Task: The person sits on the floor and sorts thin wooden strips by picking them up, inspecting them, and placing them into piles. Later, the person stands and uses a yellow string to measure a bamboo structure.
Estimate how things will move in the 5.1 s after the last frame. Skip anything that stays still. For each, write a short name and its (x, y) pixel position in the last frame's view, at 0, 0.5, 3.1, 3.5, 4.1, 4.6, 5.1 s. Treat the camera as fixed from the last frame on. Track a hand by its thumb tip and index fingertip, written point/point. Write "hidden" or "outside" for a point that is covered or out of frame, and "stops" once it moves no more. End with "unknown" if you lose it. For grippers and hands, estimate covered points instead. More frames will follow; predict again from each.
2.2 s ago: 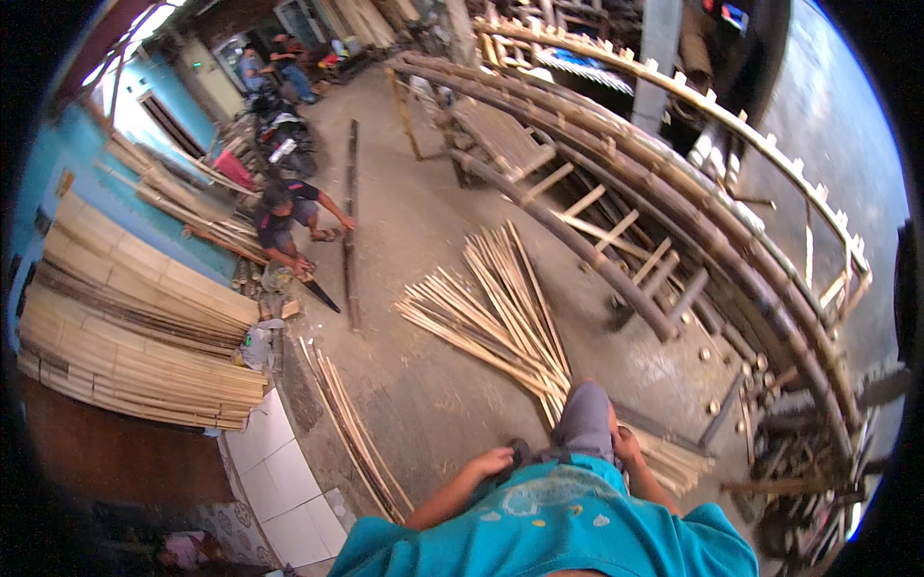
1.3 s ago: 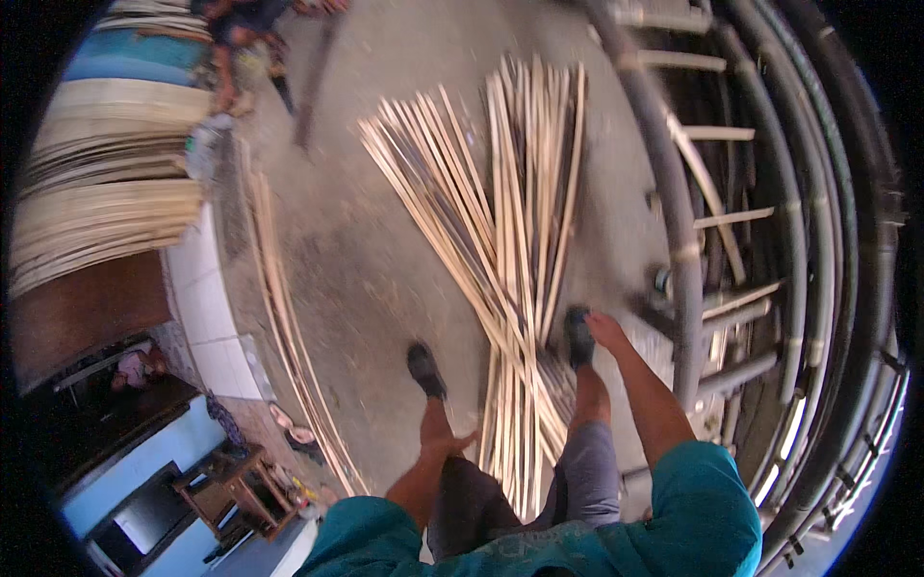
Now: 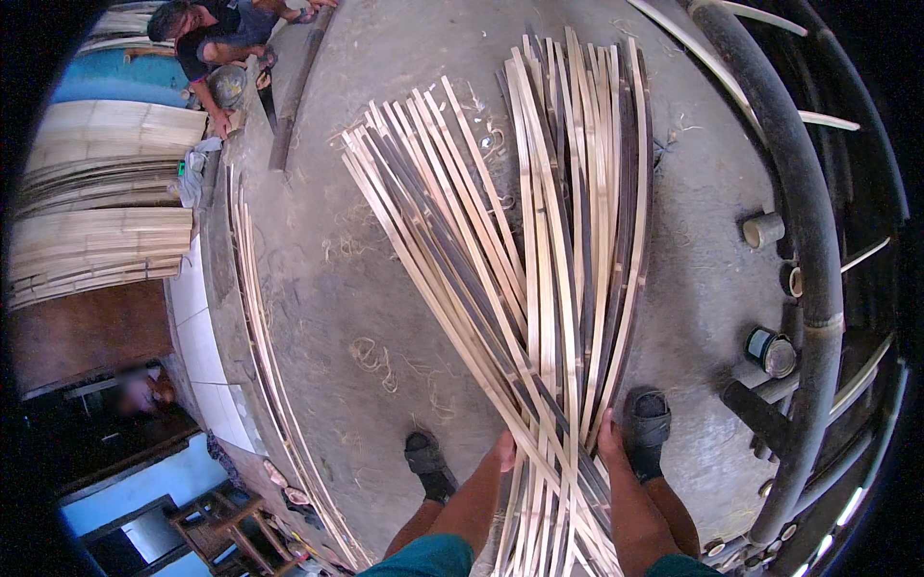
bundle of thin bamboo strips: (552, 397) (555, 403) (445, 436) (445, 428) (185, 132) stops
right hand: (608, 409)/(615, 406) (607, 406)/(612, 406) (488, 450)/(493, 455) (484, 439)/(495, 447) (556, 469)/(565, 461) (673, 494)/(678, 486) (245, 495)/(279, 488)

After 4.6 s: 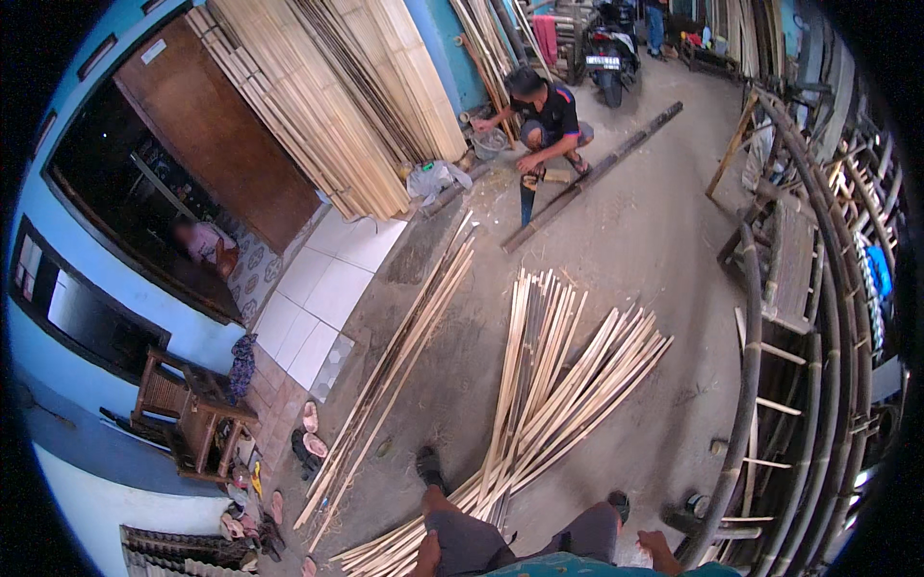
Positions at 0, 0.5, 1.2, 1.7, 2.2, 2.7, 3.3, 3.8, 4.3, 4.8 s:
spool of yellow string: hidden hidden (407, 167) (407, 167) (407, 167) (410, 168) (422, 159) (486, 183) (517, 175) (468, 193)
clear plastic bag: hidden hidden hidden hidden hidden (416, 179) (414, 170) (446, 205) (487, 209) (487, 209)
left hand: (434, 533)/(432, 532) (372, 403)/(373, 403) (336, 338)/(338, 345) (351, 242)/(353, 252) (392, 209)/(387, 219) (395, 183)/(384, 193) (399, 185)/(389, 198) (392, 181)/(388, 197) (394, 191)/(392, 197) (400, 177)/(400, 184)
right hand: (637, 540)/(638, 540) (501, 425)/(513, 432) (516, 330)/(520, 346) (450, 195)/(453, 205) (427, 184)/(437, 190) (413, 175)/(420, 174) (415, 160)/(412, 165) (456, 197)/(466, 205) (522, 197)/(538, 193) (463, 201)/(479, 216)

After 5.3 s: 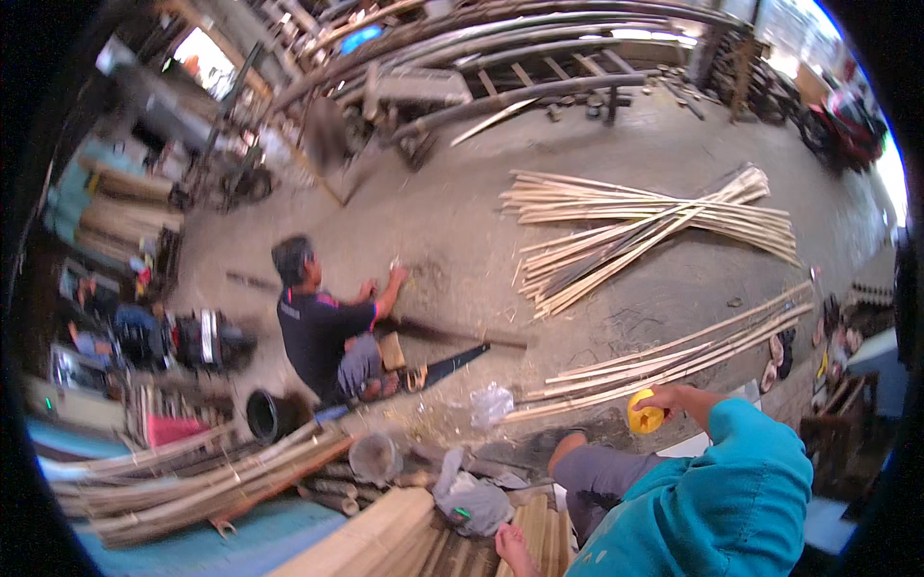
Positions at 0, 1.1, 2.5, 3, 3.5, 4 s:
spool of yellow string: (645, 411) (788, 236) (792, 102) (739, 45) (722, 25) outside
left hand: (506, 526)/(506, 523) (766, 272)/(763, 230) (786, 108)/(785, 116) (735, 52)/(738, 62) (712, 28)/(715, 37) (711, 1)/(714, 5)
right hand: (635, 408)/(642, 407) (764, 261)/(757, 266) (794, 124)/(795, 128) (751, 72)/(752, 73) (747, 41)/(747, 43) (745, 32)/(741, 25)

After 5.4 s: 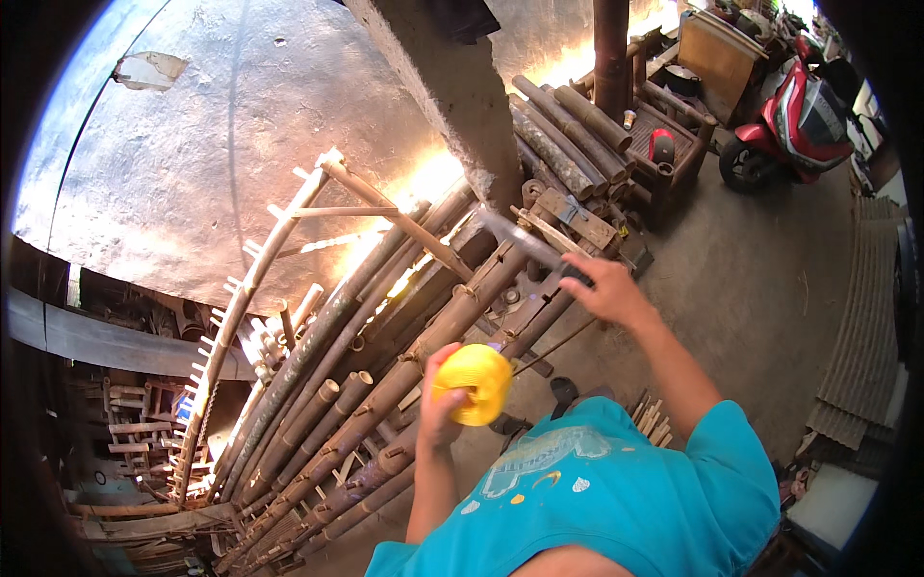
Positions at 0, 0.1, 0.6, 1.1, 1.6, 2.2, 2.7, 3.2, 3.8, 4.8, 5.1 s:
spool of yellow string: (474, 384) (447, 378) (452, 353) (466, 339) (420, 355) (406, 393) (405, 507) outside outside outside outside
knife with a dark handle: (537, 248) (560, 216) (558, 213) (559, 216) (559, 216) (559, 216) (559, 216) hidden hidden hidden hidden
left hand: (463, 388)/(459, 344) (428, 379)/(440, 343) (429, 353)/(439, 335) (450, 343)/(463, 327) (416, 358)/(409, 346) (401, 400)/(384, 375) (415, 493)/(390, 490) outside outside outside outside
right hand: (570, 283)/(571, 256) (590, 257)/(594, 232) (575, 246)/(577, 221) (506, 350)/(508, 338) (720, 244)/(719, 254) (476, 387)/(459, 361) (452, 503)/(424, 488) outside (336, 568)/(341, 565) outside (378, 572)/(375, 562)

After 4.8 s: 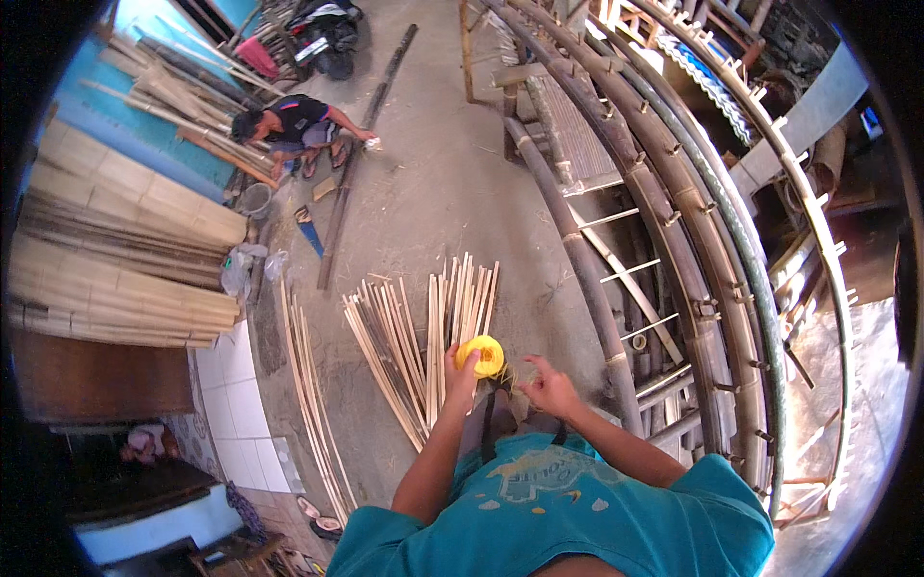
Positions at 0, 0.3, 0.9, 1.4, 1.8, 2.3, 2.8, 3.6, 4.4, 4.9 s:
spool of yellow string: (481, 356) (478, 298) (513, 260) stops
left hand: (477, 351)/(459, 343) (474, 300)/(461, 306) (512, 268)/(507, 271) (533, 290)/(526, 291) (477, 301)/(474, 298) (431, 273)/(435, 272) (469, 294)/(477, 293) (592, 416)/(581, 418) (551, 301)/(549, 279) (651, 315)/(668, 283)
right hand: (519, 389)/(529, 363) (541, 384)/(555, 375) (567, 358)/(573, 357) (559, 353)/(562, 354) (559, 367)/(554, 371) (671, 395)/(662, 402) (623, 423)/(631, 419) (613, 407)/(600, 406) (776, 428)/(763, 434) (663, 300)/(658, 294)

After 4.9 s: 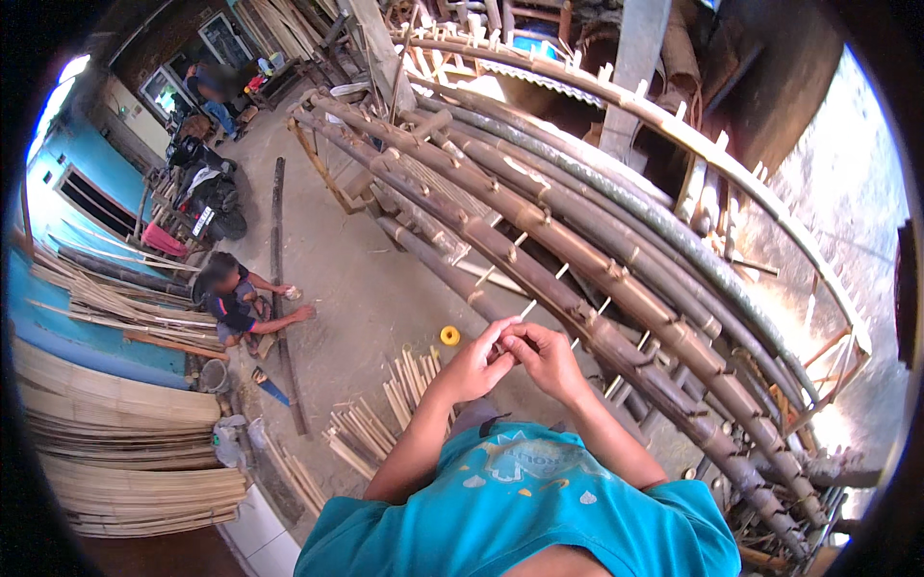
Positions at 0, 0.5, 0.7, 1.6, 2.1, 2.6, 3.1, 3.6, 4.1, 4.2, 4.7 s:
left hand: (510, 359)/(516, 322) (435, 243)/(437, 247) (429, 206)/(432, 212) (429, 260)/(430, 266) (344, 392)/(342, 396) (308, 324)/(308, 321) (506, 421)/(496, 416) (786, 410)/(778, 413) (803, 472)/(798, 472) (792, 474)/(788, 472) (772, 479)/(767, 476)
right hand: (510, 343)/(507, 338) (445, 241)/(448, 241) (440, 200)/(446, 206) (423, 208)/(428, 202) (489, 405)/(498, 407) (652, 459)/(640, 465) (727, 576)/outside outside unknown

